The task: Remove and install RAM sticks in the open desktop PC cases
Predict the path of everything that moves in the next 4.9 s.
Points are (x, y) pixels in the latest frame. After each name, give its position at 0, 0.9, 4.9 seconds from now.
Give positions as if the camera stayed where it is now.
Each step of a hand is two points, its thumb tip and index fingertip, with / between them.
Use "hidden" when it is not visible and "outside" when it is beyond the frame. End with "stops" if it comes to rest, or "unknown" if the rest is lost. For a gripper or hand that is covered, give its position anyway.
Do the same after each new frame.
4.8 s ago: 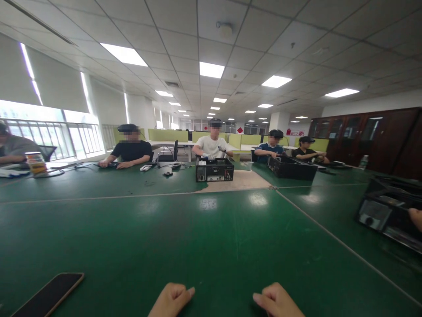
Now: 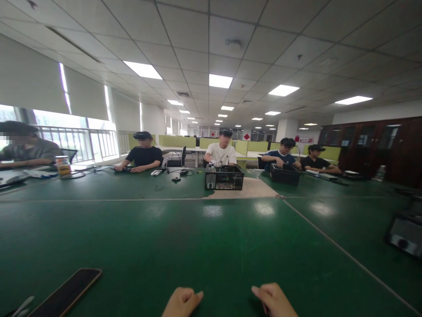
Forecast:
right hand: (252, 286)/(264, 306) (250, 301)/(254, 315) unknown

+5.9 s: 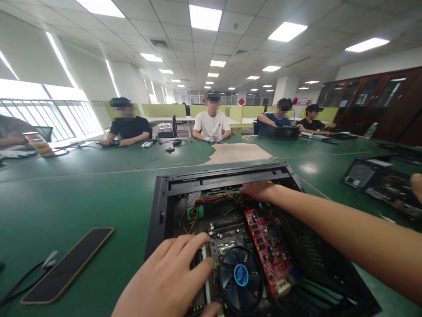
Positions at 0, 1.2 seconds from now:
black PC case with dark blue fan: (244, 242) (202, 244)
left hand: (211, 301)/(210, 271) (185, 235)/(183, 237)
right hand: (250, 193)/(248, 196) (240, 257)/(232, 256)

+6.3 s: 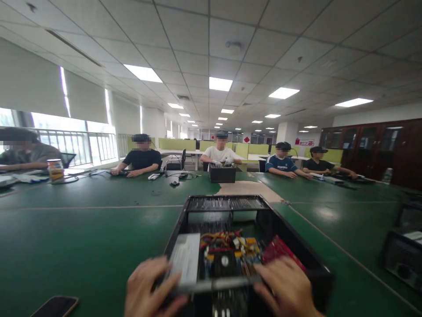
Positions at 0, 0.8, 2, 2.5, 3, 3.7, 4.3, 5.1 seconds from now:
black PC case with black fan and blue motherboard: (234, 255) (241, 195) stops
black PC case with teal fan: (405, 251) (371, 292) outside stops
green RAM stick: hidden hidden hidden hidden hidden (257, 300) (256, 279) hidden
left hand: (186, 254)/(188, 234) (180, 289)/(178, 277) (249, 301)/(263, 315) (239, 286)/(241, 283) (231, 306)/(234, 301) (261, 298)/(259, 295) (249, 299)/(250, 289) (238, 302)/(243, 289)
right hand: (252, 251)/(247, 244) outside/(350, 273) (267, 305)/(259, 290) unknown

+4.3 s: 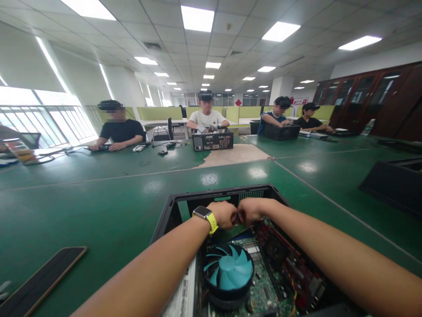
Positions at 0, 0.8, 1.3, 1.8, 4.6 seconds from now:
black PC case with teal fan: (237, 255) (237, 255) (237, 255) (213, 176) (230, 119)
left hand: (230, 231)/(232, 225) (222, 235)/(227, 226) (234, 235)/(226, 227) (189, 195)/(185, 181) unknown
right hand: (249, 232)/(246, 224) (247, 233)/(244, 226) (245, 266)/(244, 251) (215, 195)/(216, 185) (230, 244)/(224, 238)

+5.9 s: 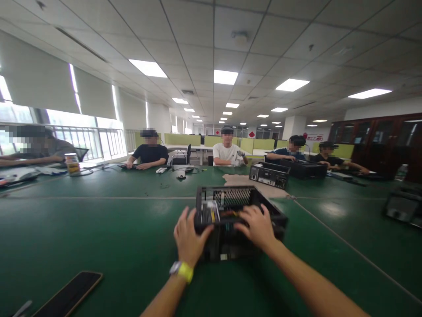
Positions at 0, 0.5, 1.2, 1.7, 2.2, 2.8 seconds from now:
black PC case with mesh panel and dark fan: (237, 220) (231, 175) stops
left hand: (210, 238)/(200, 232) (224, 274)/(214, 291) outside outside outside outside

